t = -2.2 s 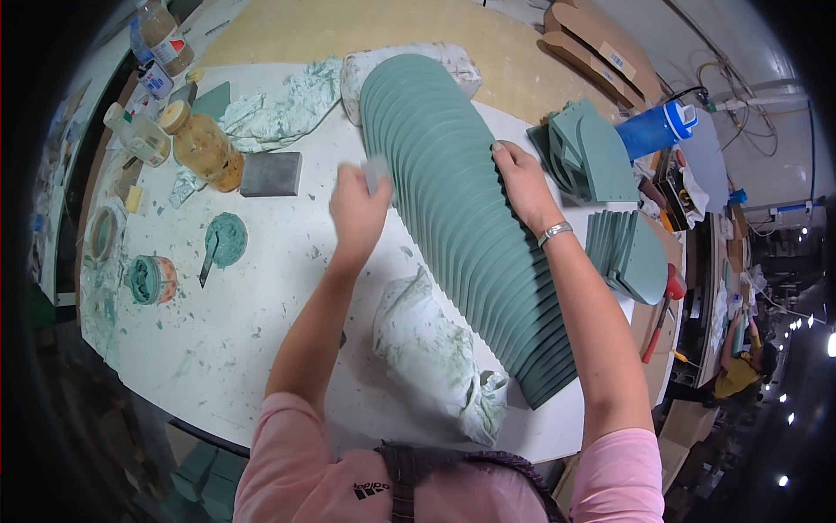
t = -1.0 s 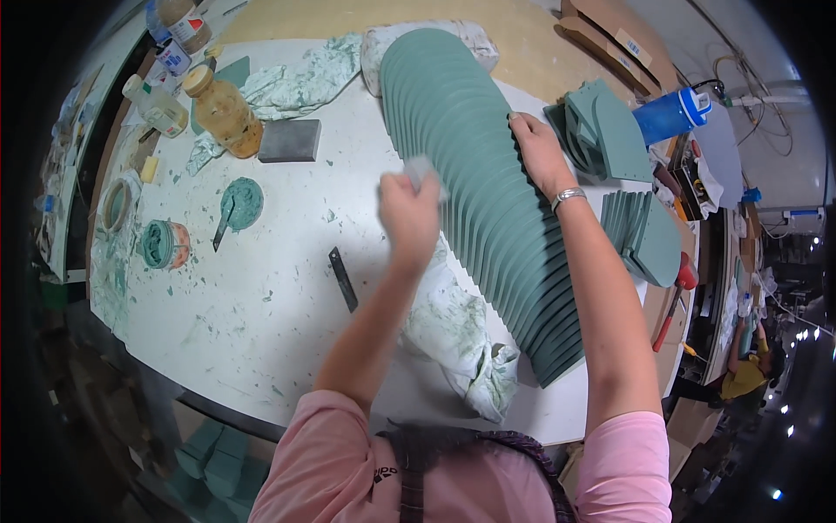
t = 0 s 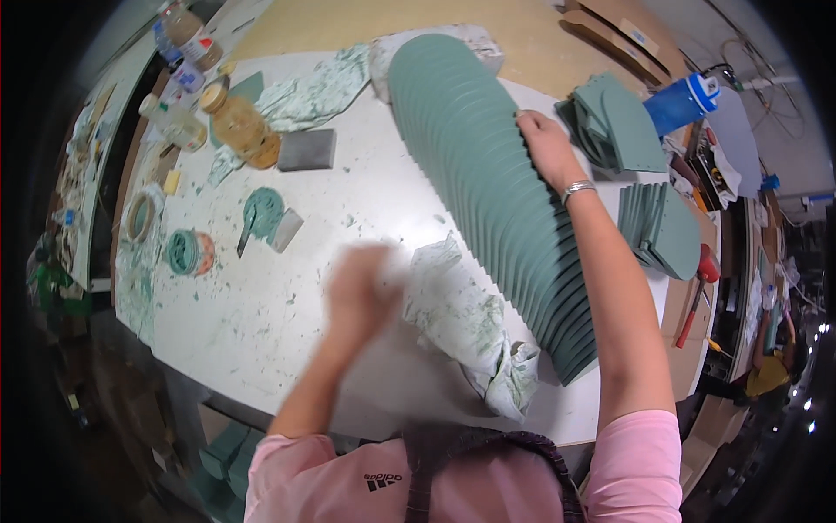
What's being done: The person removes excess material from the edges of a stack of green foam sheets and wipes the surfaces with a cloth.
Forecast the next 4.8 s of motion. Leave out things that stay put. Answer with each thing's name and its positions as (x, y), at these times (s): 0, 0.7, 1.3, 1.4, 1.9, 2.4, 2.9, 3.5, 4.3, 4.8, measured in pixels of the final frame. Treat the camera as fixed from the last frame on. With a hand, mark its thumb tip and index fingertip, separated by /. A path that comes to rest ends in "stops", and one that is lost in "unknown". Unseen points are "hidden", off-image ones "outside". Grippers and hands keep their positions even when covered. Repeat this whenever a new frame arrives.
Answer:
green-stained white cloth: (465, 324) (460, 102) (448, 108) (419, 139) (414, 67) (411, 53) (415, 95) (428, 104) (393, 152) (401, 135)
left hand: (400, 285)/(389, 253) (456, 86)/(470, 73) (440, 90)/(451, 79) (402, 111)/(415, 99) (435, 72)/(444, 58) (450, 53)/(451, 47) (414, 75)/(413, 64) (429, 97)/(429, 85) (430, 145)/(434, 134) (442, 119)/(445, 107)

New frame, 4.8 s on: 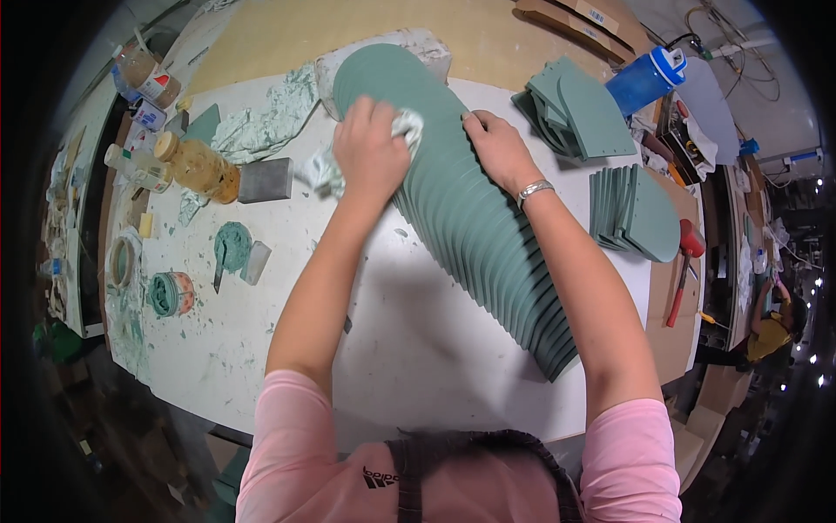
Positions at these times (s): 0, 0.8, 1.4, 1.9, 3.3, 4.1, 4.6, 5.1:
green-stained white cloth: (350, 157) (356, 227) (332, 176) (326, 139) (382, 233) (449, 270) (461, 319) (509, 319)
left hand: (392, 133)/(394, 121) (402, 234)/(402, 224) (365, 162)/(361, 150) (354, 120)/(348, 107) (420, 231)/(417, 216) (479, 275)/(507, 247) (479, 341)/(515, 318) (514, 319)/(532, 302)
right hand: (470, 116)/(472, 125) (469, 116)/(471, 123) (472, 118)/(473, 125) (473, 120)/(474, 128) (476, 120)/(483, 121) (592, 316)/(608, 290) (587, 316)/(604, 289) (594, 316)/(611, 276)

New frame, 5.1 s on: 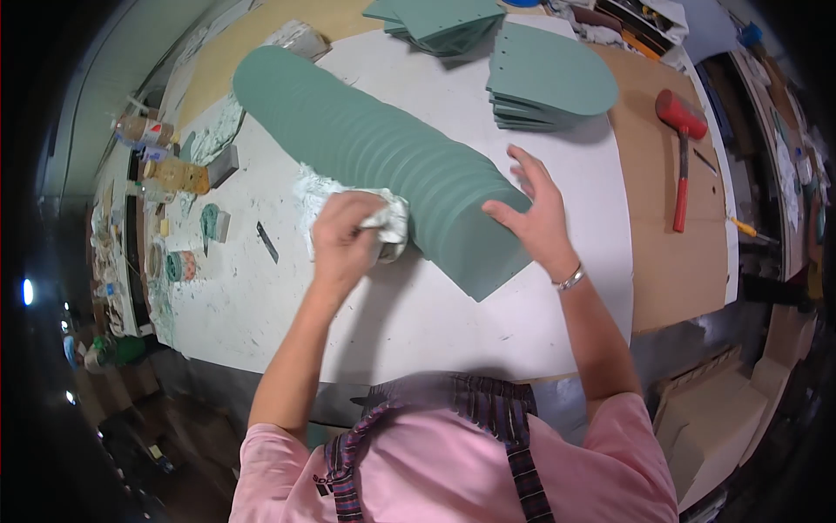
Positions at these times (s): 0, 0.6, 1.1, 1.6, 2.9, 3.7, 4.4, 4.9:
green-stained white cloth: (347, 214) (357, 149) (299, 151) (305, 213) (351, 277) stops
left hand: (370, 217)/(380, 195) (379, 101)/(373, 92) (307, 113)/(310, 100) (302, 206)/(315, 185) (327, 204)/(319, 196) (318, 182)/(332, 184) (344, 94)/(328, 94) (322, 87)/(314, 84)
right hand: (484, 201)/(510, 151) (446, 231)/(479, 156) (445, 232)/(479, 159) (440, 186)/(473, 129) (410, 182)/(436, 129) (391, 176)/(408, 134) (440, 212)/(462, 160) (441, 208)/(459, 158)

